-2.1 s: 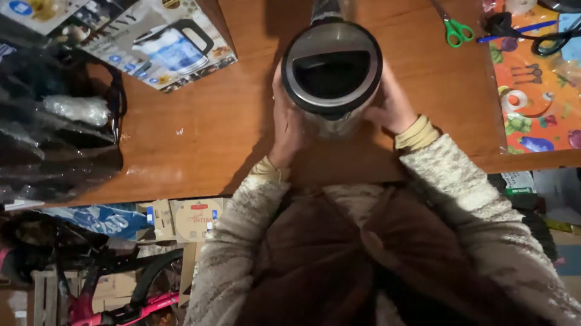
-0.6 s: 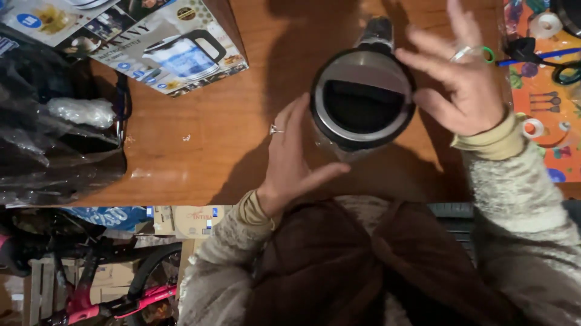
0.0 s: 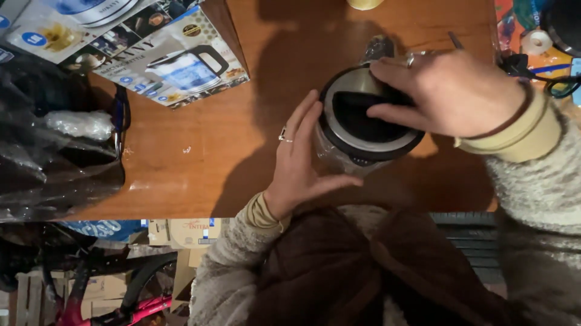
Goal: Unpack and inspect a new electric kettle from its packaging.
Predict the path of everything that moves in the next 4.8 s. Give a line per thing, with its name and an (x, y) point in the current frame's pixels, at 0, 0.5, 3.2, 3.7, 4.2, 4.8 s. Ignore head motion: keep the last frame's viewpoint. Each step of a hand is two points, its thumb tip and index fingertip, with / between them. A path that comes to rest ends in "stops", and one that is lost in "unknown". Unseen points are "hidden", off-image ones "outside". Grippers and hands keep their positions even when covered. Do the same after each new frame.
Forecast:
glass electric kettle with black lid: (368, 118) (378, 124) (380, 113) (381, 117) (380, 118) (376, 128)
round black kettle base with cord: (565, 24) hidden hidden hidden (410, 127) (382, 118)
left hand: (359, 181)/(317, 102) (360, 141)/(355, 85) (352, 177)/(350, 133) (351, 179)/(351, 134) (351, 181)/(347, 129) (331, 135)/(323, 123)
right hand: (378, 110)/(385, 72) (400, 99)/(389, 69) unknown

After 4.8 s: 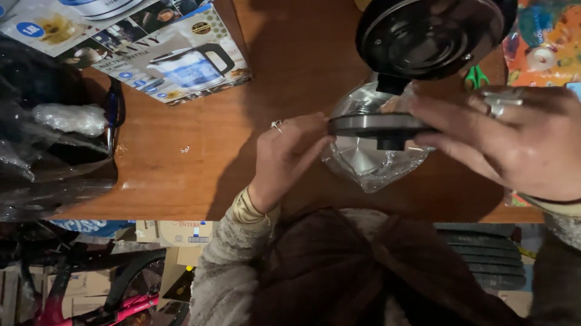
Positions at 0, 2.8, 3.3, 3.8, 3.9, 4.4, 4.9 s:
glass electric kettle with black lid: (377, 136) (392, 130) (398, 136) (388, 140) (385, 141) (395, 112) (392, 108)
round black kettle base with cord: (383, 126) hidden hidden hidden (556, 42) stops
left hand: (330, 140)/(323, 127) (355, 151)/(351, 115) (354, 151)/(351, 117) (349, 196)/(352, 152) (349, 190)/(349, 156) (402, 204)/(417, 168) (394, 183)/(405, 156)

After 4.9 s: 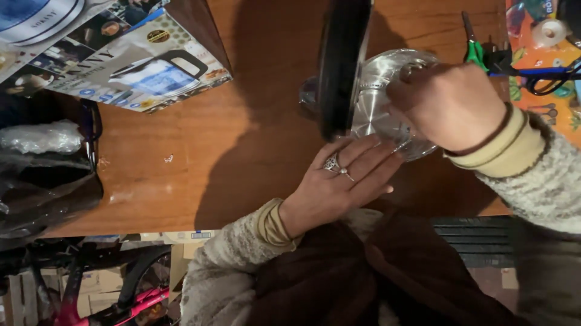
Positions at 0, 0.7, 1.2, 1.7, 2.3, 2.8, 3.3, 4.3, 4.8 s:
right hand: (396, 105)/(400, 100) (403, 97)/(412, 94) (385, 110)/(399, 106) (428, 99)/(420, 85) (425, 97)/(429, 96) (396, 107)/(402, 106) (394, 113)/(392, 101) (397, 87)/(398, 34) (422, 69)/(429, 68)

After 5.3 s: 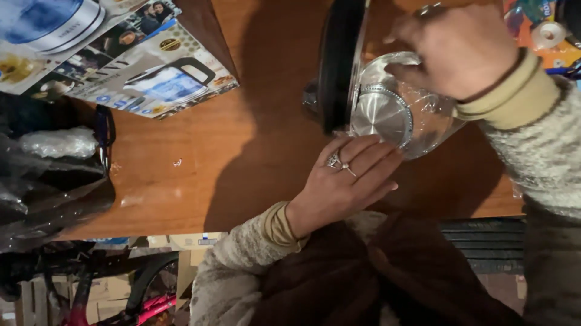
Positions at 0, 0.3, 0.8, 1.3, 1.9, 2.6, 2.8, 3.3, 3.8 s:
glass electric kettle with black lid: (389, 104) (390, 104) (391, 103) (392, 104) (392, 106) (386, 100) (389, 94) (382, 91) (381, 84)
left hand: (391, 181)/(399, 154) (393, 181)/(400, 155) (393, 182)/(399, 155) (392, 185)/(400, 155) (391, 181)/(398, 155) (384, 169)/(393, 146) (383, 150)/(379, 140) (384, 149)/(372, 140) (384, 138)/(363, 128)
right hand: (395, 71)/(403, 36) (389, 60)/(397, 43) (404, 90)/(423, 10) (430, 97)/(436, 2) (461, 135)/(467, 145) (432, 174)/(419, 150) (422, 158)/(412, 140) (407, 152)/(420, 138) (402, 143)/(414, 129)

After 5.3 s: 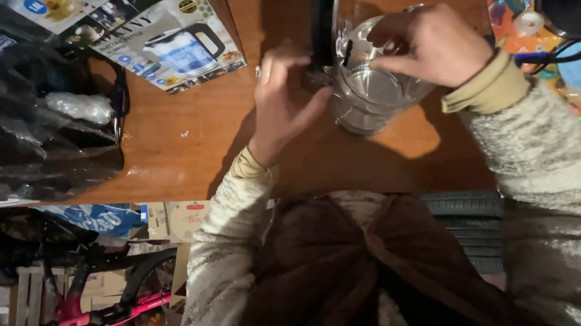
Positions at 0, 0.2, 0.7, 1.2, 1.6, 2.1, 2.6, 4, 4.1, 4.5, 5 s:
glass electric kettle with black lid: (374, 74) (376, 76) (376, 80) (371, 81) (371, 81) (376, 81) (372, 83) (357, 101) (356, 100) (358, 101) (357, 105)
left hand: (331, 93)/(311, 66) (352, 98)/(315, 22) (357, 98)/(346, 51) (351, 89)/(339, 58) (347, 89)/(338, 60) (345, 88)/(341, 59) (343, 90)/(341, 61) (325, 91)/(315, 53) (319, 98)/(311, 58) (309, 122)/(310, 66) (309, 132)/(306, 82)
right hand: (376, 66)/(383, 38) (366, 67)/(367, 25) (364, 63)/(367, 49) (366, 79)/(359, 67) (366, 91)/(358, 79) (356, 96)/(358, 83) (354, 88)/(357, 81) (391, 121)/(418, 62) (417, 103)/(426, 48) (438, 97)/(391, 61) (420, 109)/(386, 87)

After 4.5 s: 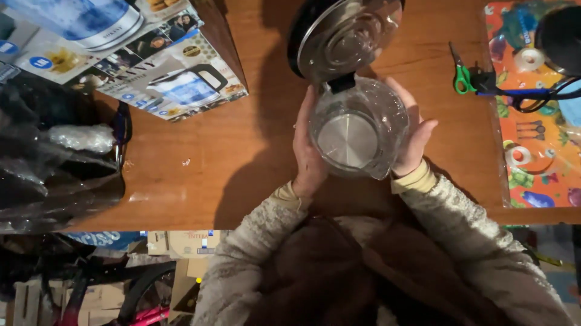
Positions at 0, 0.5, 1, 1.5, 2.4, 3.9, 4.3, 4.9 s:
glass electric kettle with black lid: (357, 124) (356, 123) (350, 119) (315, 98) (328, 80) (325, 73) (331, 72) (334, 75)
left hand: (309, 147)/(308, 89) (309, 154)/(305, 102) (325, 172)/(298, 131) (255, 112)/(273, 96) (344, 102)/(324, 29) (349, 57)/(335, 40) unknown
right hand: (435, 121)/(388, 82) (419, 125)/(385, 103) (401, 124)/(380, 109) (342, 181)/(357, 134) (395, 67)/(382, 53) (393, 53)/(387, 37) (336, 103)/(377, 50) (330, 138)/(350, 99)

